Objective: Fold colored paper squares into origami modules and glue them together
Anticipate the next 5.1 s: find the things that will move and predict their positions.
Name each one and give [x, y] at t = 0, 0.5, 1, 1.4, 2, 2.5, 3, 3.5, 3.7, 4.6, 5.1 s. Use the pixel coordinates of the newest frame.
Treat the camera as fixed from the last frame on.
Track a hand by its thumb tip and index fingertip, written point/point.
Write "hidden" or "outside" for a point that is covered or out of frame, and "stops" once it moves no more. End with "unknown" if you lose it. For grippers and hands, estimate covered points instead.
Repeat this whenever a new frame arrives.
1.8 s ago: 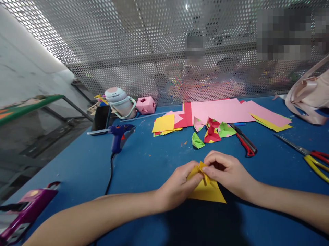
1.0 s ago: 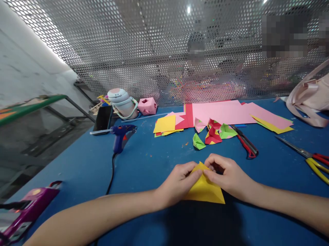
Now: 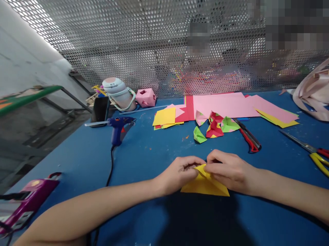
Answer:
yellow folded origami paper: [205, 182] [205, 181] [204, 180] [204, 176] [204, 174] [203, 175] [201, 178] [201, 174] [200, 172] [202, 172] [202, 174]
left hand: [197, 173]/[209, 168] [197, 173]/[208, 169] [195, 174]/[206, 167] [198, 176]/[206, 163] [202, 163]/[204, 164] [205, 163]/[202, 165] [206, 160]/[205, 163] [203, 156]/[201, 162] [201, 154]/[199, 160] [202, 157]/[200, 161] [202, 157]/[201, 163]
right hand: [213, 169]/[206, 175] [213, 172]/[203, 175] [211, 172]/[200, 174] [210, 165]/[201, 165] [208, 164]/[198, 164] [206, 165]/[206, 161] [206, 163]/[207, 163] [205, 164]/[206, 161] [205, 161]/[206, 162] stops

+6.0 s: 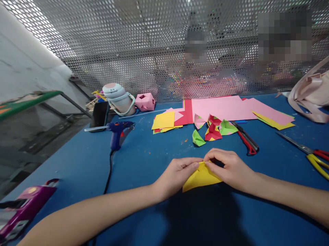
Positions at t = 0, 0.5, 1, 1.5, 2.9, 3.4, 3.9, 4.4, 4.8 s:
yellow folded origami paper: [200, 177] [200, 179] [200, 179] [201, 182] [198, 173] [202, 174] [204, 176] [205, 176] [204, 184]
left hand: [200, 164]/[208, 163] [199, 166]/[207, 164] [198, 166]/[206, 166] [198, 169]/[200, 167] [196, 162]/[192, 166] [199, 167]/[196, 163] [203, 167]/[197, 165] [204, 166]/[202, 165] [202, 170]/[204, 178]
right hand: [208, 162]/[205, 167] [208, 163]/[205, 168] [208, 164]/[204, 168] [204, 167]/[203, 170] [205, 165]/[201, 161] [206, 163]/[203, 156] [208, 163]/[208, 164] [208, 162]/[204, 158] [206, 165]/[202, 168]

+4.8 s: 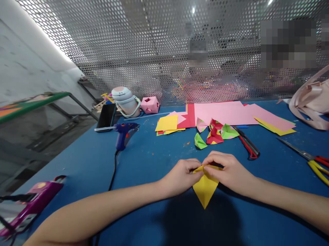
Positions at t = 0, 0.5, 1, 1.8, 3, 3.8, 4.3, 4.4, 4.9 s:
yellow folded origami paper: [205, 187] [206, 185] [205, 186] [206, 185] [206, 183] [203, 186] [203, 191] [202, 191] [205, 174]
left hand: [203, 173]/[205, 180] [204, 165]/[209, 175] [205, 166]/[206, 176] [204, 166]/[204, 180] [201, 163]/[210, 171] [202, 173]/[205, 178] [201, 175]/[207, 183] [201, 175]/[207, 182] [202, 169]/[205, 173]
right hand: [207, 168]/[204, 171] [208, 163]/[206, 168] [209, 164]/[206, 169] [207, 165]/[207, 170] [209, 161]/[208, 167] [209, 169]/[206, 175] [205, 175]/[206, 180] [205, 176]/[205, 181] [217, 144]/[210, 153]

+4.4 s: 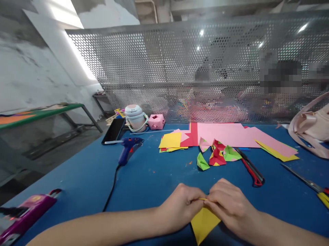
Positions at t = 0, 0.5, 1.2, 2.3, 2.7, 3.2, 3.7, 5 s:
yellow folded origami paper: [204, 221] [207, 200] [207, 195] [200, 176] [202, 174] [202, 182] [203, 184] [200, 185]
left hand: [203, 201]/[209, 210] [205, 193]/[208, 199] [207, 189]/[206, 193] [194, 175]/[193, 172] [201, 171]/[202, 171] [199, 176]/[201, 174] [200, 175]/[201, 181] [199, 173]/[201, 181]
right hand: [208, 202]/[208, 209] [220, 166]/[212, 176] [218, 161]/[213, 171] [207, 176]/[205, 173] [205, 169]/[206, 171] [202, 174]/[201, 167] [206, 171]/[204, 173] [207, 173]/[199, 172]

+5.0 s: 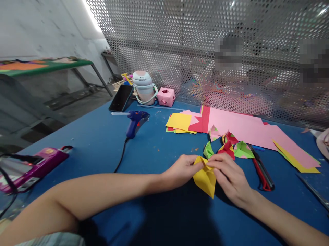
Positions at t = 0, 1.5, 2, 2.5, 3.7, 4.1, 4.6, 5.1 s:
yellow folded origami paper: [205, 177] [205, 177] [205, 178] [204, 180] [205, 177] [207, 179] [206, 184] [207, 189]
left hand: [206, 164]/[205, 172] [201, 165]/[207, 169] [203, 164]/[206, 172] [206, 164]/[204, 174] [202, 163]/[203, 171] [204, 169]/[207, 172] [204, 169]/[208, 176] [205, 171]/[205, 180]
right hand: [216, 168]/[207, 165] [207, 164]/[202, 162] [208, 165]/[204, 165] [208, 167]/[206, 166] [207, 164]/[204, 163] [209, 164]/[205, 164] [207, 167]/[207, 170] [207, 171]/[202, 173]

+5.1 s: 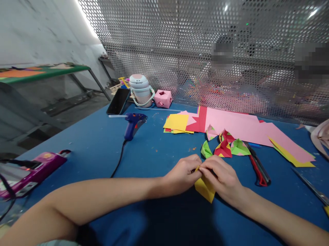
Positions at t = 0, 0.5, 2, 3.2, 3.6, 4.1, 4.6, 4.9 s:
yellow folded origami paper: [205, 187] [202, 169] [200, 168] [200, 170] [201, 168] [201, 170] stops
left hand: [202, 169]/[202, 178] [200, 160]/[201, 166] [201, 165]/[198, 166] [201, 165]/[201, 168] [200, 164]/[199, 169] [202, 161]/[205, 167] [202, 161]/[204, 165] [200, 159]/[204, 163]
right hand: [204, 169]/[200, 170] [207, 162]/[203, 163] [206, 169]/[205, 168] [203, 163]/[204, 162] [203, 161]/[205, 161] [203, 162]/[205, 163] stops

